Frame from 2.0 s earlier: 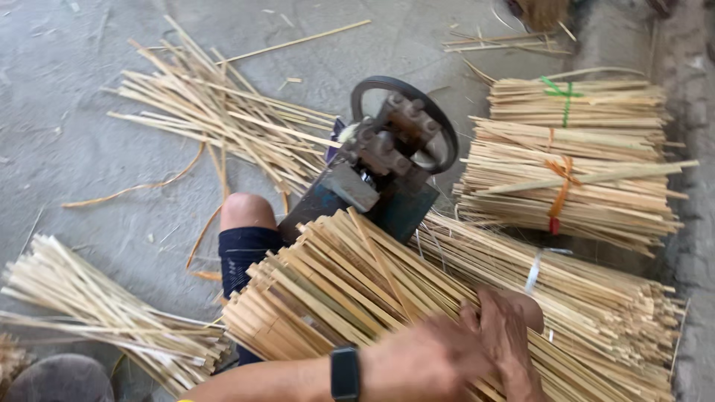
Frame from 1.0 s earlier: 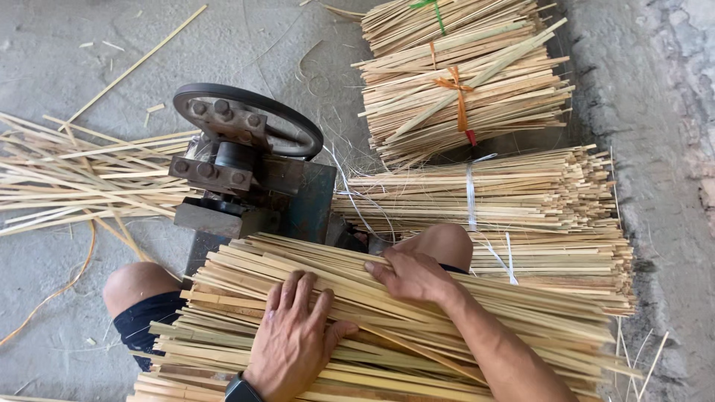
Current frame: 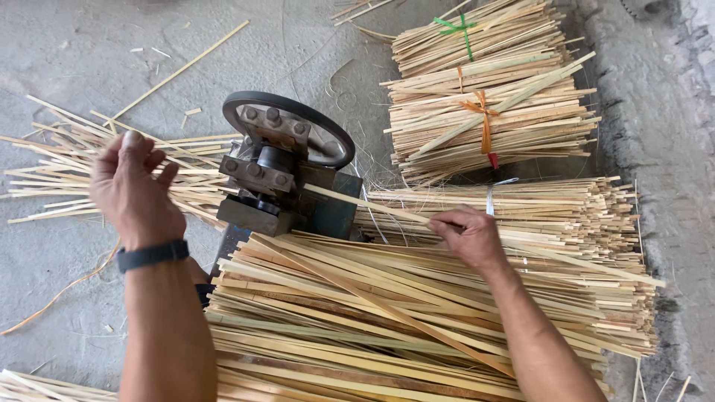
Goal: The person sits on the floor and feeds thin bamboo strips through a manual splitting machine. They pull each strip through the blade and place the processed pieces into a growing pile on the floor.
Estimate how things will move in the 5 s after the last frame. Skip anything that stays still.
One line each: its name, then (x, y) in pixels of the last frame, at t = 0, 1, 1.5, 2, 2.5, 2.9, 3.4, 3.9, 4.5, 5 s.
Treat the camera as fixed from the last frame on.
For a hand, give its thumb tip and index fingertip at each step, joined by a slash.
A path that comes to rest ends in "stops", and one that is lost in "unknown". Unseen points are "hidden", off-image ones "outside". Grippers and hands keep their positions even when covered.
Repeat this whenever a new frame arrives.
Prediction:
bunch of split bamboo strips: hidden hidden (105, 104) (106, 100) (104, 123) (110, 103) (92, 109) (102, 111) (110, 100) (95, 133)
thin bamboo strip: (480, 232) (114, 125) hidden hidden hidden hidden hidden hidden hidden hidden
thin bamboo strip: hidden (463, 239) (347, 201) (111, 120) hidden hidden hidden hidden hidden hidden
thin bamboo strip: hidden hidden hidden (458, 280) (430, 226) (200, 154) (87, 127) hidden hidden hidden
thin bamboo strip: hidden hidden hidden hidden hidden hidden (457, 238) (353, 204) (105, 119) hidden
thin bamboo strip: hidden hidden hidden hidden hidden hidden hidden hidden (460, 251) (359, 204)
left hand: (130, 135)/(132, 140) (170, 135)/(179, 134) (174, 129)/(187, 142) (169, 130)/(179, 134) (143, 128)/(159, 143) (162, 127)/(178, 138) (139, 132)/(165, 138) (156, 124)/(171, 137) (161, 127)/(176, 138) (138, 128)/(152, 142)
right hand: (430, 225)/(430, 223) (433, 239)/(430, 236) (371, 237)/(370, 233) (406, 268)/(407, 271) (389, 213)/(388, 211) (365, 303)/(371, 289) (425, 243)/(424, 239) (371, 263)/(374, 253) (434, 245)/(431, 245) (378, 229)/(378, 217)

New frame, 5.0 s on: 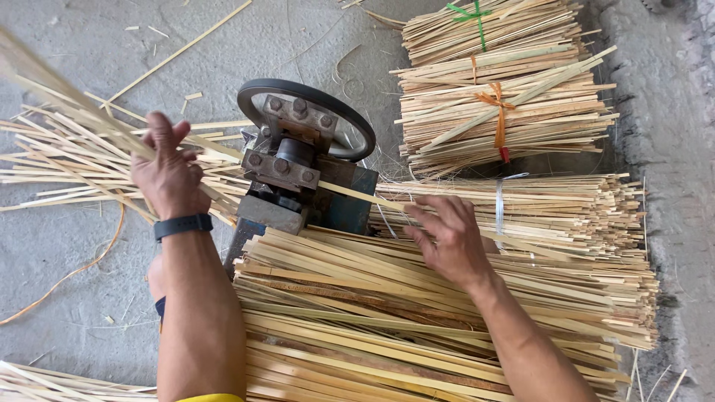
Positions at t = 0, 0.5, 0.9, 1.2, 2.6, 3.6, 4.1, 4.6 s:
bunch of split bamboo strips: (106, 123) (133, 95) (93, 140) (105, 118) (130, 92) (98, 119) (132, 93) (97, 118)
thin bamboo strip: (385, 202) (111, 99) hidden hidden hidden hidden hidden hidden
thin bamboo strip: hidden hidden (495, 238) (446, 225) hidden hidden hidden hidden
thin bamboo strip: hidden hidden hidden hidden hidden (434, 219) (168, 127) (81, 122)
left hand: (153, 118)/(165, 133) (179, 116)/(192, 127) (107, 127)/(136, 131) (166, 116)/(170, 124) (184, 114)/(188, 128) (137, 115)/(153, 133) (177, 115)/(186, 129) (125, 126)/(149, 131)
right hand: (406, 230)/(406, 217) (412, 298)/(410, 295) (473, 246)/(469, 238) (435, 235)/(429, 223) (394, 245)/(390, 234) (414, 220)/(411, 213) (420, 260)/(420, 252) (463, 249)/(458, 250)

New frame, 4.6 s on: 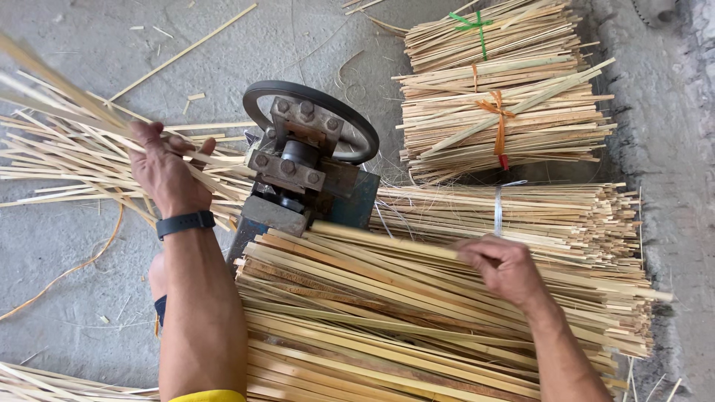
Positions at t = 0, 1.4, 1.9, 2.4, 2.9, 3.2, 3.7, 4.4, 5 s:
bunch of split bamboo strips: (106, 117) (122, 102) (128, 102) (147, 92) (126, 99) (103, 123) (146, 94) (119, 113) (145, 95)
thin bamboo strip: (492, 261) (116, 121) hidden hidden hidden hidden hidden hidden hidden
thin bamboo strip: hidden hidden (498, 245) (232, 151) (103, 113) hidden hidden hidden hidden
thin bamboo strip: hidden hidden hidden hidden (499, 245) (398, 209) (119, 93) hidden hidden
thin bamboo strip: hidden hidden hidden hidden hidden hidden hidden (524, 250) (242, 154)
left hand: (133, 126)/(156, 131) (154, 119)/(176, 128) (179, 112)/(181, 122) (192, 115)/(196, 130) (160, 114)/(177, 126) (134, 119)/(155, 135) (191, 113)/(196, 126) (146, 117)/(168, 128) (188, 113)/(192, 123)
right hand: (464, 254)/(458, 255) (438, 251)/(433, 251) (451, 228)/(448, 229) (421, 275)/(421, 268) (436, 226)/(432, 222) (405, 225)/(398, 220) (419, 255)/(418, 251) (463, 239)/(461, 227) (418, 246)/(414, 241)

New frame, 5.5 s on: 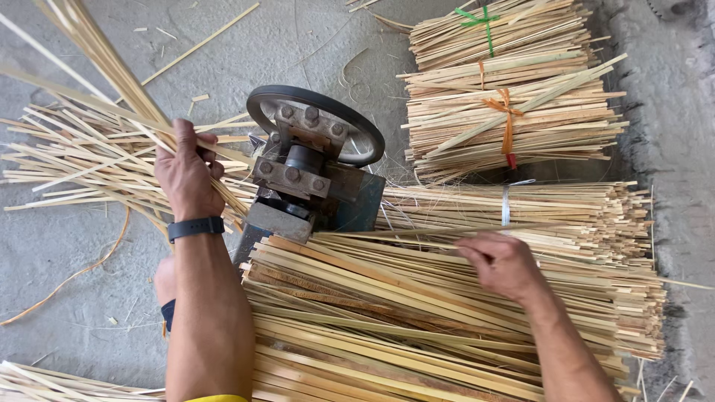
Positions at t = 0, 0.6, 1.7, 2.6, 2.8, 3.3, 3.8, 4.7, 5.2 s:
bunch of split bamboo strips: (140, 100) (117, 121) (149, 100) (138, 110) (135, 101) (137, 104) (114, 133) (121, 115) (139, 104)
thin bamboo strip: (508, 252) (502, 248) (121, 105) hidden hidden hidden hidden hidden hidden
brown bamboo strip: hidden hidden hidden (378, 206) (244, 159) (116, 112) hidden hidden hidden
thin bamboo strip: hidden hidden hidden hidden hidden hidden hidden (502, 235) (244, 158)
left hand: (178, 120)/(189, 132) (160, 119)/(164, 131) (197, 120)/(196, 125) (193, 118)/(189, 125) (192, 118)/(193, 131) (184, 118)/(189, 126) (145, 124)/(158, 137) (186, 118)/(186, 125) (195, 119)/(193, 125)
right hand: (465, 250)/(458, 250) (449, 230)/(445, 231) (442, 232)/(440, 231) (432, 234)/(427, 220) (462, 210)/(457, 207) (436, 239)/(431, 228) (426, 240)/(421, 225) (434, 222)/(428, 212) (399, 277)/(401, 273)

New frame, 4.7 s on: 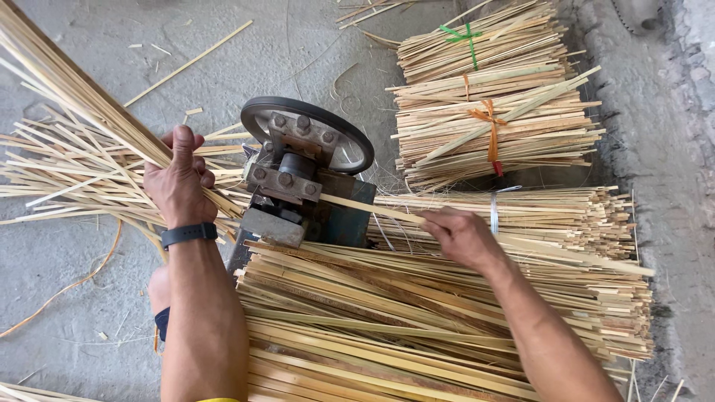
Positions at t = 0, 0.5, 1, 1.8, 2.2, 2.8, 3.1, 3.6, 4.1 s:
bunch of split bamboo strips: (117, 125) (134, 115) (121, 117) (127, 116) (118, 123) (109, 125) (132, 118) (137, 121) (95, 135)
thin bamboo strip: (486, 234) (236, 165) (105, 126) hidden hidden hidden hidden hidden hidden
brown bamboo strip: hidden hidden (488, 242) (162, 139) (77, 114) hidden hidden hidden hidden
brown bamboo strip: hidden hidden hidden hidden hidden (490, 249) (337, 203) (108, 112) hidden
thin bamboo strip: hidden hidden hidden hidden hidden hidden hidden (475, 253) (418, 228)
left hand: (180, 127)/(180, 134) (188, 128)/(187, 134) (170, 133)/(177, 142) (178, 130)/(181, 143) (162, 131)/(166, 146) (175, 131)/(173, 134) (192, 131)/(186, 136) (184, 132)/(184, 134) (143, 131)/(151, 148)
right hand: (421, 224)/(416, 215) (390, 278)/(391, 274) (465, 240)/(462, 236) (411, 322)/(411, 300) (440, 294)/(437, 288) (459, 244)/(458, 241) (419, 259)/(415, 247) (457, 256)/(446, 253) (423, 249)/(414, 232)

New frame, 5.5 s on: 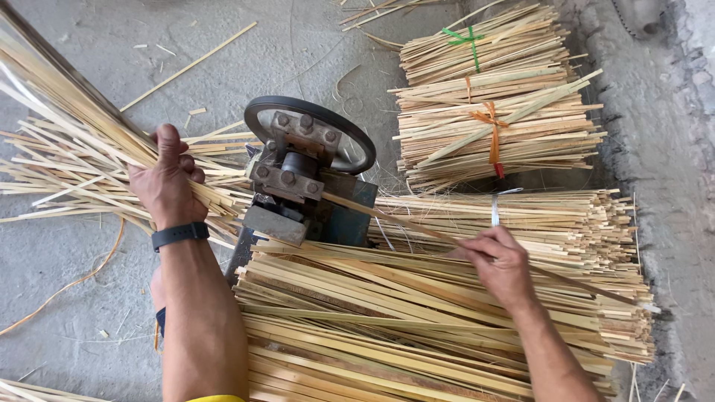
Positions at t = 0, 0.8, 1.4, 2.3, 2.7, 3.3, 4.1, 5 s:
bunch of split bamboo strips: (106, 132) (135, 113) (100, 133) (137, 116) (102, 132) (126, 116) (95, 133) (116, 117)
brown bamboo strip: (489, 252) (106, 117) hidden hidden hidden hidden hidden hidden
thin bamboo strip: hidden hidden hidden (501, 266) (497, 252) (205, 152) hidden hidden
thin bamboo strip: hidden hidden hidden hidden hidden hidden (449, 237) (105, 128)
left hand: (164, 128)/(160, 139) (184, 132)/(182, 135) (152, 127)/(152, 142) (184, 131)/(184, 136) (144, 135)/(152, 147) (190, 131)/(176, 134) (152, 131)/(149, 144) (157, 130)/(162, 141)
right hand: (461, 251)/(459, 245) (435, 269)/(432, 266) (471, 249)/(467, 242) (465, 264)/(458, 260) (468, 243)/(465, 241) (419, 287)/(419, 281) (436, 237)/(432, 233) (479, 253)/(476, 251)

